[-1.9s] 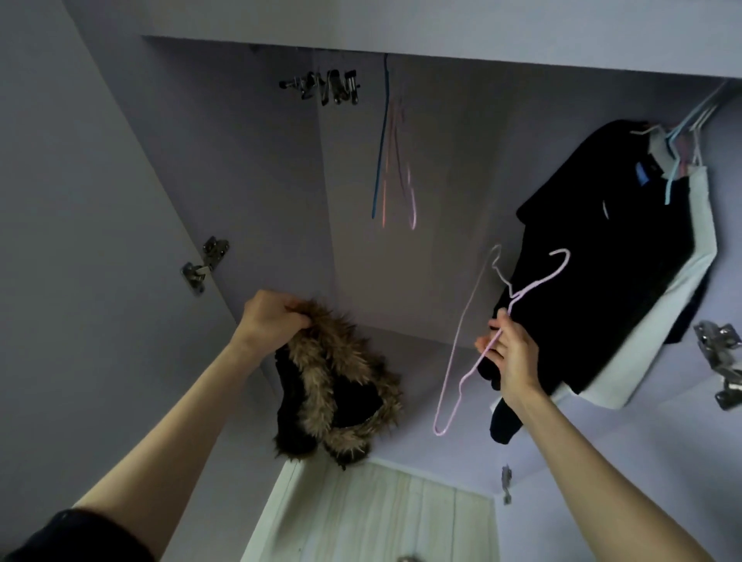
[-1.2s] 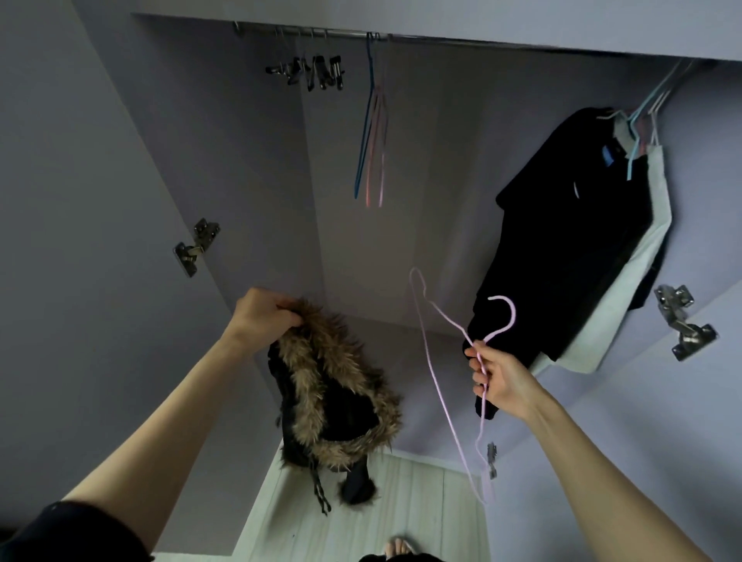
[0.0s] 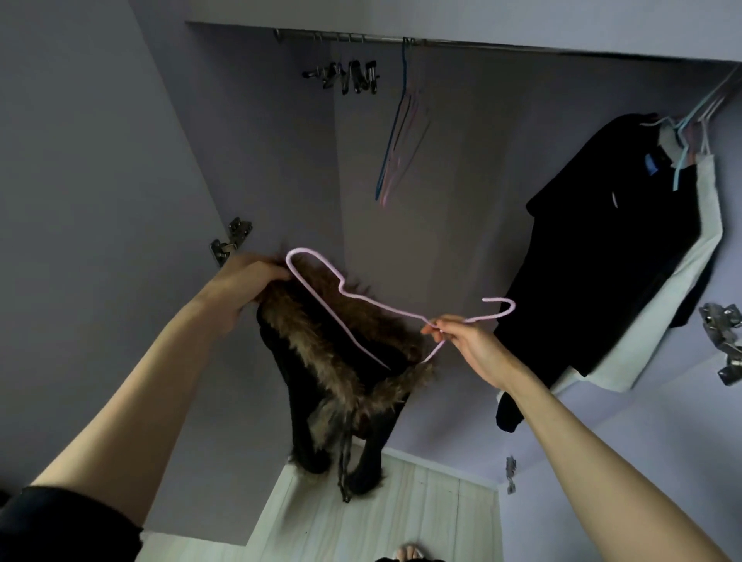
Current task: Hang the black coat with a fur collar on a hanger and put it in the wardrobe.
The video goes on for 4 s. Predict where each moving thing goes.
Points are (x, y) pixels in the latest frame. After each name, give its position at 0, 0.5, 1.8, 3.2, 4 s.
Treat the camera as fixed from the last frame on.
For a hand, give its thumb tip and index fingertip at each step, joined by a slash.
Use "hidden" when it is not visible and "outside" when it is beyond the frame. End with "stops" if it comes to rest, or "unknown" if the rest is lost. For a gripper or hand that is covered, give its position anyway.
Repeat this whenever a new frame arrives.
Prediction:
black coat with fur collar: (339, 377) (352, 351) (356, 335) (329, 350) (377, 324)
pink wire hanger: (394, 324) (403, 291) (380, 268) (353, 269) (397, 243)
left hand: (291, 274)/(298, 268) (268, 288)/(284, 267) (337, 264)/(334, 241) (286, 274)/(304, 269) (326, 283)/(284, 259)
right hand: (437, 322)/(422, 334) (448, 281)/(444, 298) (378, 239)/(381, 266) (412, 282)/(412, 255) (439, 234)/(442, 240)

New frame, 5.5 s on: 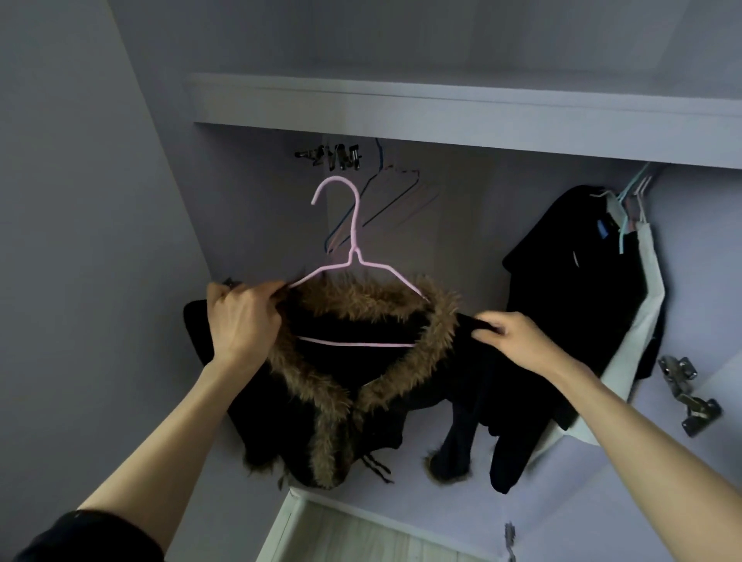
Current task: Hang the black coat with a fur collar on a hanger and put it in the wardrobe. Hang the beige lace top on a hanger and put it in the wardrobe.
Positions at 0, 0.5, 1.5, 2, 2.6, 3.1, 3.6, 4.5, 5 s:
black coat with fur collar: (348, 377) (355, 394) (512, 381) (528, 330) (537, 341) (526, 359) (526, 359) hidden hidden
pink wire hanger: (354, 284) (395, 306) (543, 258) (589, 214) (609, 211) (630, 205) hidden hidden hidden
left hand: (255, 306)/(278, 280) (294, 330)/(322, 306) (483, 207)/(510, 149) (473, 202)/(513, 138) (468, 207)/(507, 141) (445, 267)/(450, 220) outside/(157, 523) unknown
right hand: (469, 335)/(461, 327) (406, 297)/(400, 304) (543, 269)/(533, 255) (586, 200)/(583, 187) (609, 213)/(602, 207) (544, 258)/(549, 240) (247, 475)/(234, 466) unknown

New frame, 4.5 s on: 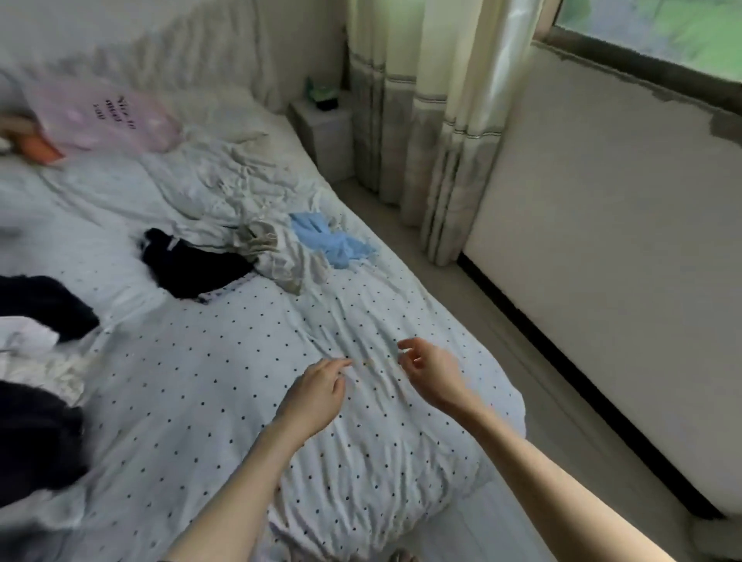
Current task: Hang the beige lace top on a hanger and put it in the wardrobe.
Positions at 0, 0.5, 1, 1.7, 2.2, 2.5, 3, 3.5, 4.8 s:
beige lace top: (278, 253) (278, 253) (268, 247) (263, 253) (296, 250) (303, 258) (303, 275) (304, 273) (365, 308)
left hand: (341, 370)/(352, 354) (242, 317)/(245, 302) (241, 330)/(238, 323) (282, 327)/(303, 293) (359, 313)/(374, 315) (380, 357)/(393, 360) (265, 336)/(269, 316) (302, 288)/(328, 258) (394, 331)/(413, 323)
right hand: (402, 352)/(396, 345) (299, 290)/(300, 286) (292, 286)/(289, 282) (339, 332)/(329, 336) (439, 344)/(425, 340) (422, 340)/(416, 339) (325, 293)/(347, 279) (353, 312)/(356, 319) (415, 374)/(427, 374)

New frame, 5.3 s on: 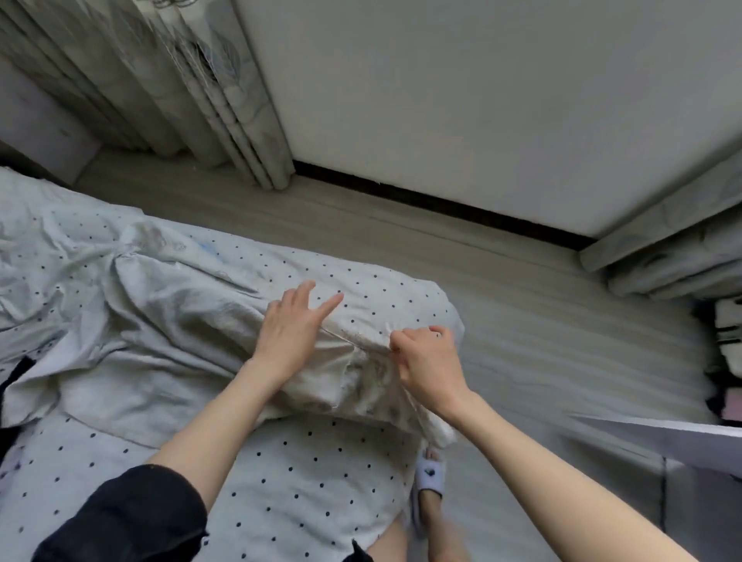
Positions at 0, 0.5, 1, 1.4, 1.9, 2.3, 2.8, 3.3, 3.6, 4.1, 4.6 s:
beige lace top: (220, 342) (518, 370) outside hidden hidden hidden hidden hidden hidden hidden hidden
left hand: (304, 317)/(337, 288) (682, 286)/(665, 269) unknown
right hand: (406, 346)/(396, 347) outside unknown

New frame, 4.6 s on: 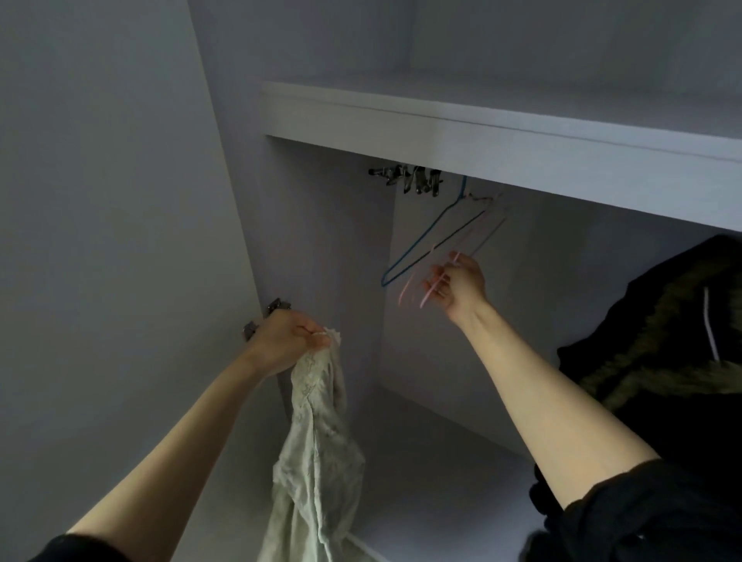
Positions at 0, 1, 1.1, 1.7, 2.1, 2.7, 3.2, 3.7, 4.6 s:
beige lace top: (315, 452) (395, 471) (397, 474) (400, 481) (396, 479) (356, 501) (315, 489) (309, 461) (325, 446)
pink wire hanger: (461, 255) (526, 410) (533, 416) (538, 452) (473, 436) (463, 404) (445, 411) (431, 417) (425, 410)
left hand: (329, 339)/(327, 341) (408, 355)/(399, 363) (408, 361)/(399, 369) (404, 373)/(399, 381) (402, 379)/(404, 385) (345, 373)/(345, 381) (311, 357)/(307, 360) (327, 337)/(321, 340) (362, 350)/(366, 346)
right hand: (444, 276)/(446, 255) (520, 396)/(518, 413) (522, 406)/(536, 433) (525, 417)/(535, 443) (505, 424)/(510, 466) (474, 403)/(469, 429) (471, 398)/(472, 421) (446, 397)/(453, 425) (439, 392)/(416, 356)

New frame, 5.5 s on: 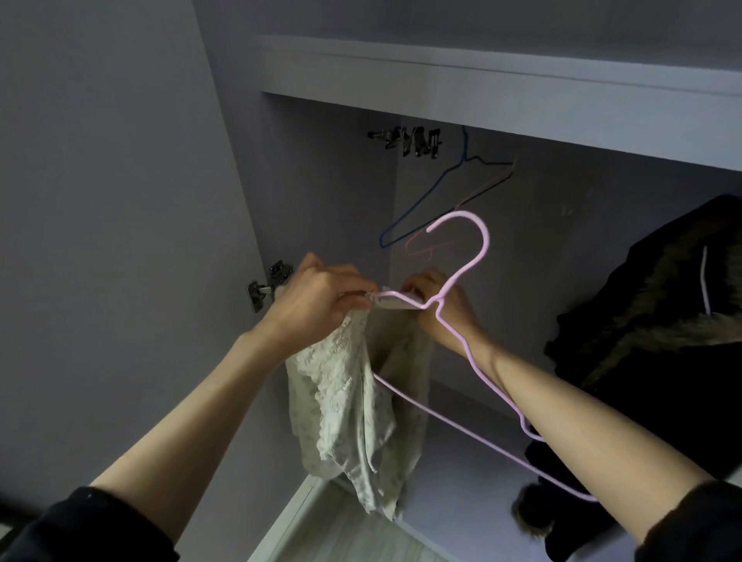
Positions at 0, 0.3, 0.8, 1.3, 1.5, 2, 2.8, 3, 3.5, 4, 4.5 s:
beige lace top: (354, 400) (362, 378) (363, 375) (373, 403) (365, 398) (348, 391) (414, 395) (431, 404) (445, 416) (452, 410) (413, 371)
pink wire hanger: (435, 353) (415, 332) (401, 302) (397, 309) (390, 308) (378, 307) (431, 307) (441, 307) (459, 328) (462, 315) (435, 285)
left hand: (370, 298)/(375, 289) (340, 292)/(347, 283) (324, 277)/(337, 273) (311, 294)/(327, 288) (305, 293)/(320, 285) (305, 300)/(317, 296) (351, 318)/(330, 309) (366, 316)/(349, 314) (325, 261)/(342, 247) (377, 301)/(383, 271) (352, 273)/(362, 271)
right hand: (417, 297)/(413, 287) (470, 302)/(461, 286) (518, 315)/(508, 291) (508, 334)/(504, 317) (523, 354)/(515, 332) (462, 343)/(479, 358) (427, 283)/(417, 299) (436, 282)/(425, 299) (463, 309)/(460, 326) (462, 292)/(455, 310) (509, 337)/(503, 324)

